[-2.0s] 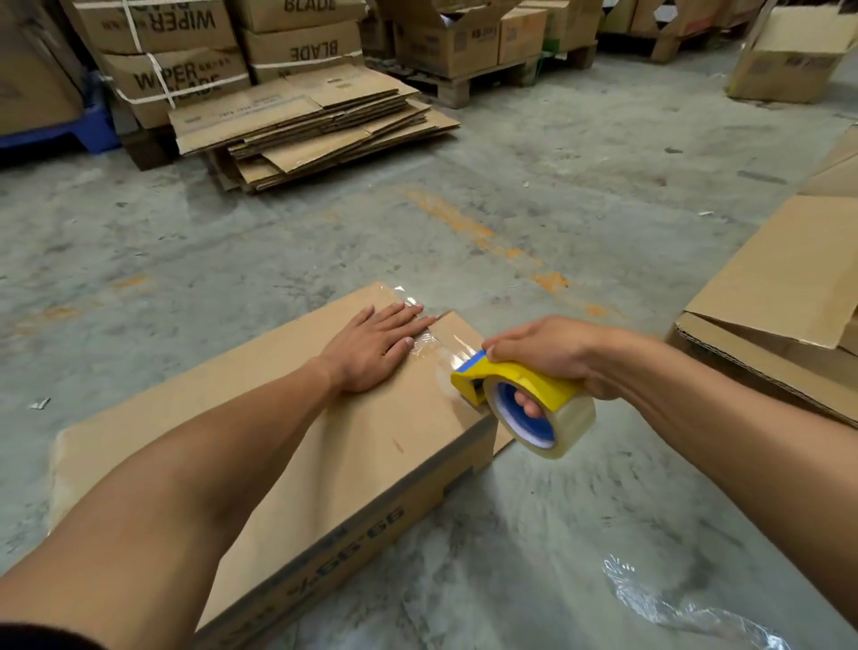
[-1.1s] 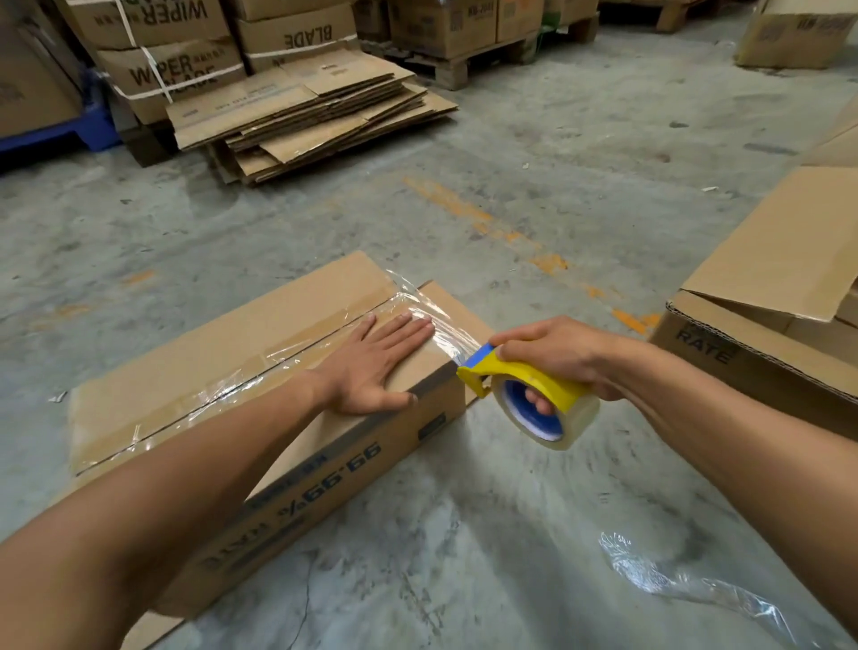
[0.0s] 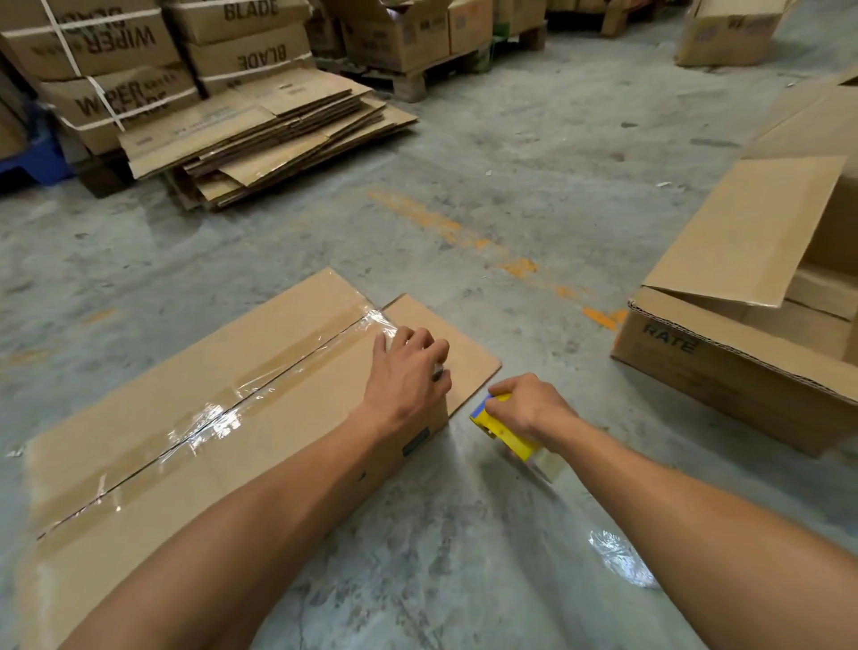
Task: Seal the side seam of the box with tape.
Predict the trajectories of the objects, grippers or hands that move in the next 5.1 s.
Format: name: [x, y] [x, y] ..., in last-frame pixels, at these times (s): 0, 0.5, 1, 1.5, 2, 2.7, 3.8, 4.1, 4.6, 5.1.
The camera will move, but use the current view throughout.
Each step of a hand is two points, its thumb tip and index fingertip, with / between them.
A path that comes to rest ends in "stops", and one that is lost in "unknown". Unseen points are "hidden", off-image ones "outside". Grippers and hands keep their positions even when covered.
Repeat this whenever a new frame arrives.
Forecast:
cardboard box printed KB-2041: [235, 449] [235, 449] [235, 449] [235, 449] [235, 449] [235, 449] [241, 442] [348, 375] [385, 357] [385, 357]
yellow and blue tape dispenser: [516, 434] [518, 429] [492, 390] [469, 356] [419, 312] [402, 300] [305, 368] [310, 370] [430, 370] [439, 363]
left hand: [443, 371]/[433, 361] [437, 353]/[437, 344] [390, 333]/[400, 333] [381, 310]/[381, 315] [334, 274]/[311, 272] [347, 280]/[347, 298] [190, 461]/[186, 417] [313, 394]/[299, 362] [345, 336]/[372, 360] [357, 345]/[373, 372]
right hand: [487, 403]/[485, 391] [486, 389]/[488, 379] [471, 351]/[468, 338] [452, 320]/[450, 310] [401, 278]/[399, 265] [387, 266]/[385, 256] [268, 329]/[260, 314] [280, 337]/[263, 323] [402, 340]/[383, 322] [427, 309]/[392, 303]

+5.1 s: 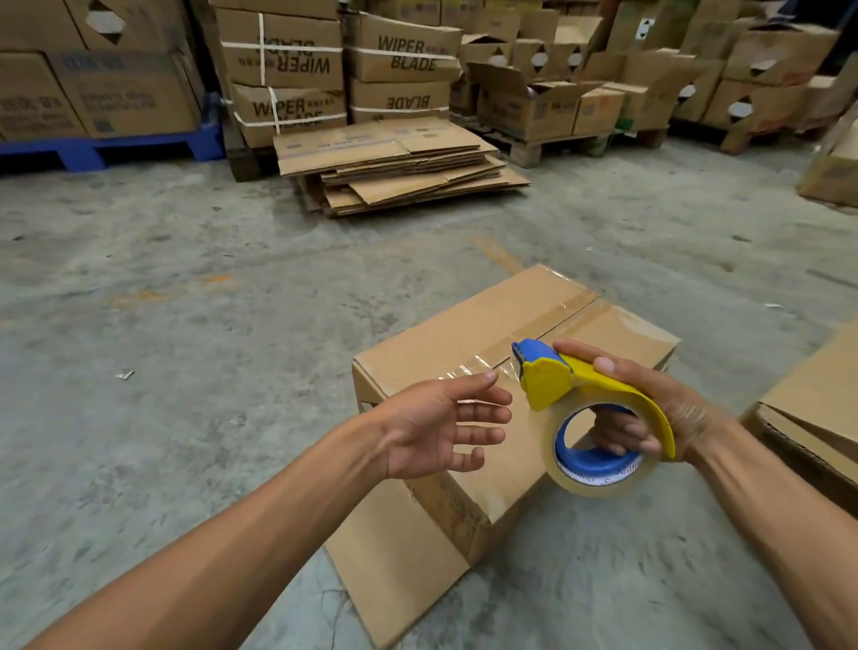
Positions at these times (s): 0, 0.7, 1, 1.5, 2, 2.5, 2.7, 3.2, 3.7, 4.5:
yellow and blue tape dispenser: [591, 417] [603, 417] [605, 422] [591, 426] [538, 437] [501, 463] [457, 447] [451, 456] [449, 460] [453, 429]
left hand: [502, 376]/[508, 406] [529, 385]/[534, 404] [518, 372]/[528, 416] [516, 410]/[513, 429] [447, 395]/[450, 407] [358, 343]/[352, 355] [345, 338]/[345, 349] [355, 353]/[354, 358] [348, 350]/[365, 346] [400, 398]/[415, 362]
right hand: [606, 365]/[545, 348] [618, 367]/[556, 347] [620, 370]/[554, 349] [583, 373]/[537, 357] [525, 398]/[494, 377] [477, 418]/[458, 401] [431, 405]/[422, 386] [420, 414]/[413, 395] [420, 415]/[413, 399] [421, 387]/[411, 374]

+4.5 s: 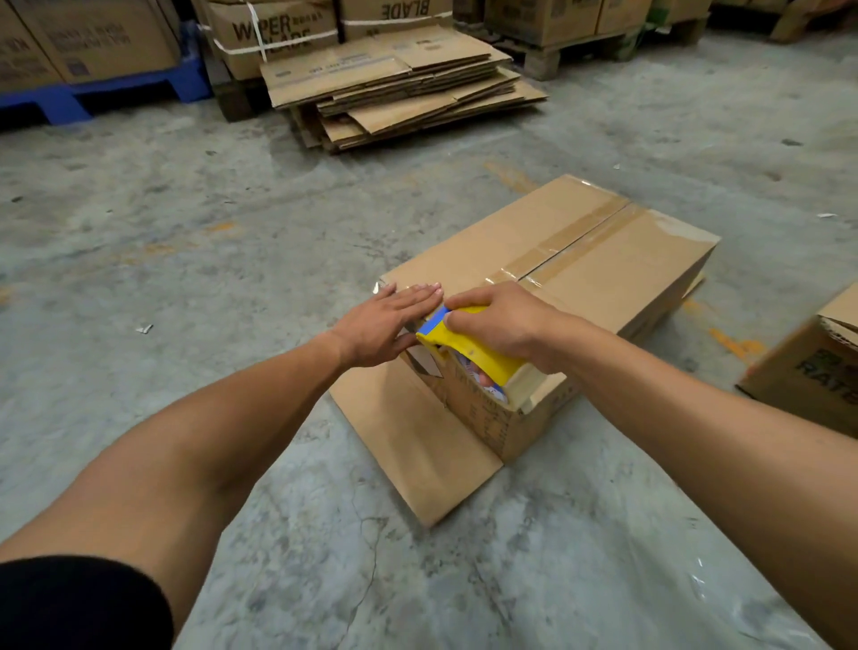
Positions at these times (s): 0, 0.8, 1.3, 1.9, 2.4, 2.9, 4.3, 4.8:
yellow and blue tape dispenser: [483, 359] [581, 447] [558, 421] [599, 449] [549, 417] [533, 417] [595, 432] [588, 416]
left hand: [422, 333]/[435, 296] [458, 372]/[475, 318] [488, 382]/[513, 341] [461, 368]/[507, 323] [518, 363]/[517, 320] [507, 367]/[516, 326] [514, 370]/[511, 336] [495, 334]/[505, 315]
right hand: [446, 318]/[434, 305] [558, 410]/[537, 387] [545, 395]/[528, 364] [594, 419]/[576, 392] [528, 382]/[534, 380] [547, 386]/[551, 372] [599, 393]/[592, 384] [594, 384]/[589, 365]

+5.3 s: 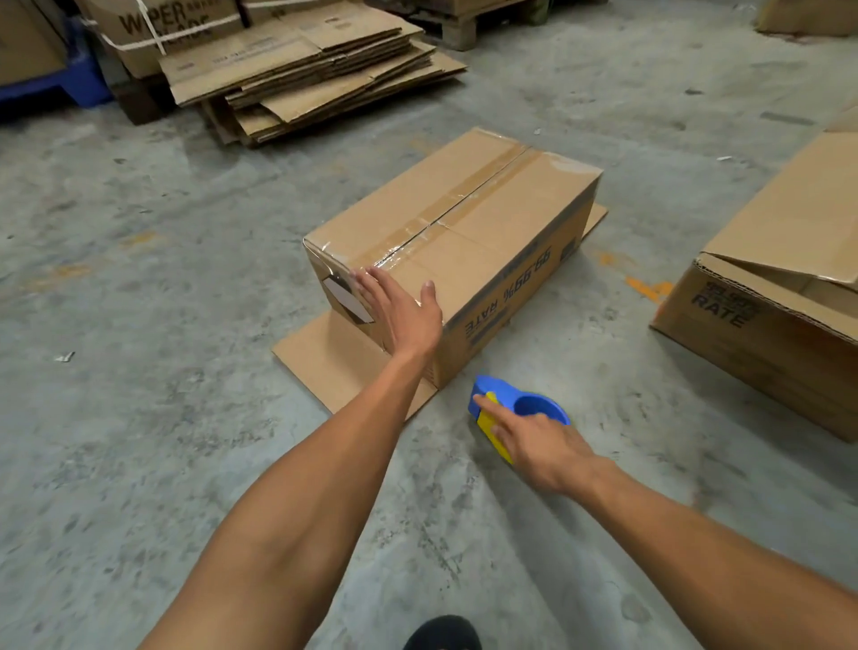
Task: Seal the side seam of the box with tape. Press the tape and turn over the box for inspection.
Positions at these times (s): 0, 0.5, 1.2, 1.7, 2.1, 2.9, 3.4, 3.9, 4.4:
cardboard box printed KB-2041: [452, 245] [452, 245] [422, 287] [419, 290] [421, 278] [418, 283] [372, 312] [305, 302] [249, 261]
yellow and blue tape dispenser: [517, 422] [500, 423] stops
left hand: [428, 282]/[368, 272] [419, 282]/[358, 266] [307, 342]/[271, 308] [280, 296]/[254, 283] [279, 277]/[255, 264] [271, 266]/[245, 256] [206, 314]/[169, 302] [137, 314]/[82, 310] [72, 330]/outside
right hand: [494, 424]/[474, 394] [474, 334]/[465, 307] [352, 372]/[351, 348] [374, 293]/[362, 268] [348, 249]/[348, 227] [426, 209]/[431, 189] [428, 216]/[440, 198] [365, 198]/[367, 170] [366, 159]/[376, 145]

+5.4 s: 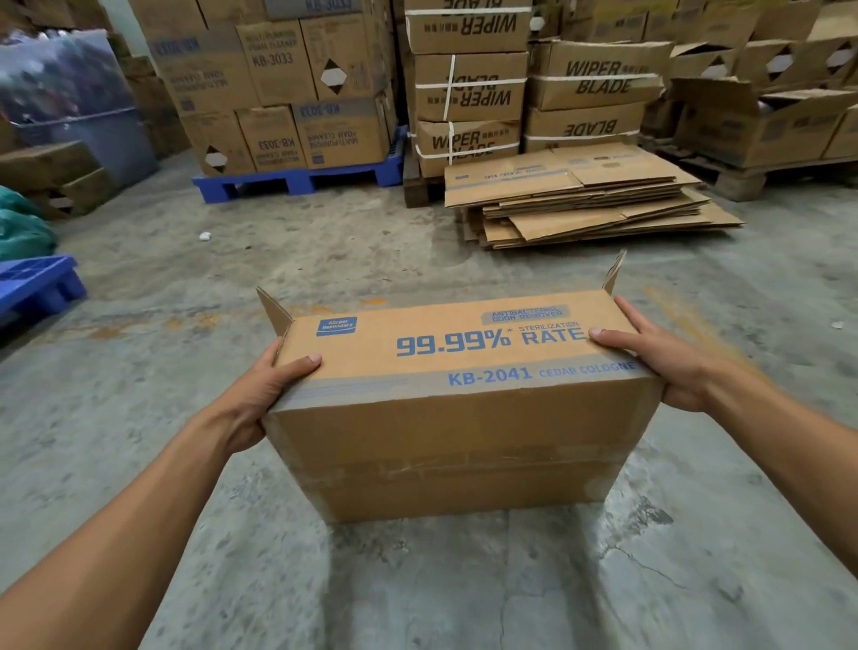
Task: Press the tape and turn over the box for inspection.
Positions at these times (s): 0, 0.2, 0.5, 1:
cardboard box printed KB-2041: [463, 399] [462, 404] [446, 381] [442, 430]
left hand: [325, 358]/[309, 335] [319, 385]/[294, 343] [293, 411]/[242, 346] [308, 513]/[282, 471]
right hand: [587, 338]/[608, 297] [602, 357]/[622, 304] [598, 379]/[645, 305] [573, 474]/[590, 425]

